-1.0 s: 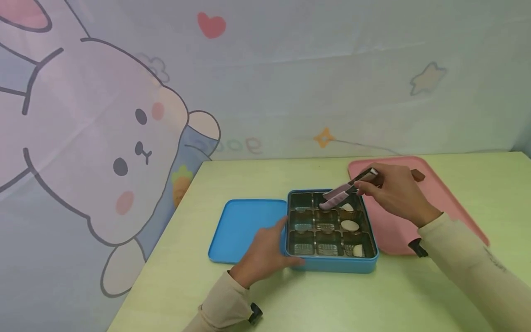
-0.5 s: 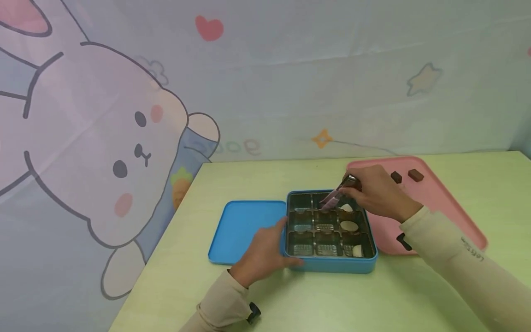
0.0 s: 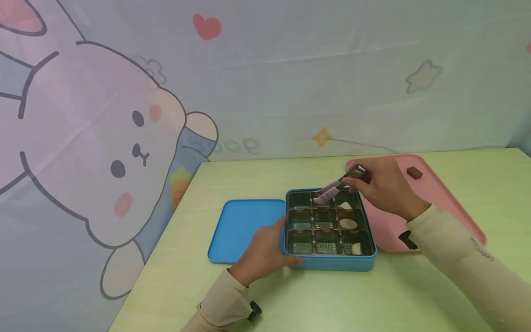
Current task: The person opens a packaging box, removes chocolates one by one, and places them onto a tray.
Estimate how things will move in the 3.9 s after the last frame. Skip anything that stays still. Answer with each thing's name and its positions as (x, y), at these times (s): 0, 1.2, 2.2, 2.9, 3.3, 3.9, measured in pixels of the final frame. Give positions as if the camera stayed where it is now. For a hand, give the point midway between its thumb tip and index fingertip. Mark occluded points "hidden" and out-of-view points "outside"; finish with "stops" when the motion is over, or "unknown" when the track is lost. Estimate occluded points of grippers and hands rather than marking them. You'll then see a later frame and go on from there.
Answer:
metal tongs with pink tips: (342, 184) (425, 178) (457, 186) (455, 182) (426, 194) (388, 234)
rounded dark chocolate: (318, 197) (386, 185) (421, 189) stops
right hand: (339, 180) (425, 174) (454, 179) (452, 176) (429, 187) (386, 232)

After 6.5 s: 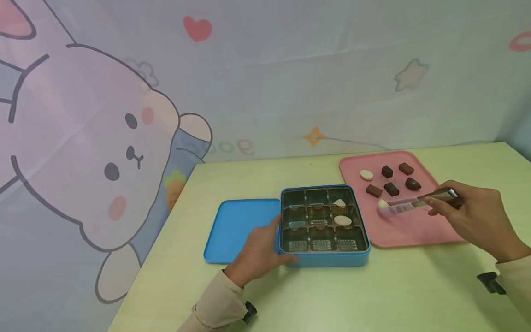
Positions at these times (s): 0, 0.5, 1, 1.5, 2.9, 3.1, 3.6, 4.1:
metal tongs with pink tips: (418, 202) (415, 202) (417, 199) (392, 192) (364, 206) (365, 206) (376, 198) (415, 186)
oval white chocolate: (343, 220) (343, 220) (343, 220) (343, 220) (341, 219) (341, 218) (342, 210) (375, 196)
right hand: (415, 196) (412, 196) (416, 194) (397, 190) (365, 203) (364, 203) (376, 197) (414, 182)

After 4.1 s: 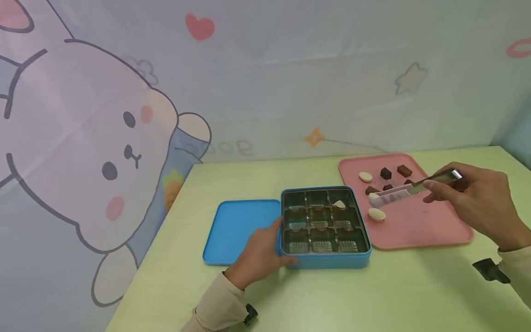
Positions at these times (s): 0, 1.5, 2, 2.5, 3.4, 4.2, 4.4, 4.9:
metal tongs with pink tips: (415, 188) (430, 196) (416, 182) (370, 181) (353, 191) (354, 187) (355, 185) (367, 180)
oval white chocolate: (375, 198) (398, 214) stops
right hand: (414, 184) (429, 190) (414, 177) (369, 177) (354, 187) (352, 183) (355, 181) (365, 177)

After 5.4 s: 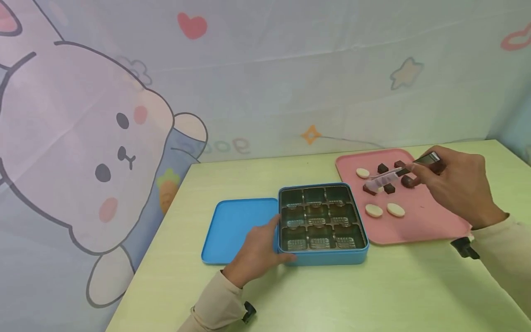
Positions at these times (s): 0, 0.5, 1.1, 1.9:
metal tongs with pink tips: (402, 171) (452, 184) (446, 189) hidden
wedge-shaped white chocolate: (371, 185) (417, 194) (416, 200) (419, 202)
right hand: (402, 168) (449, 178) (446, 183) unknown

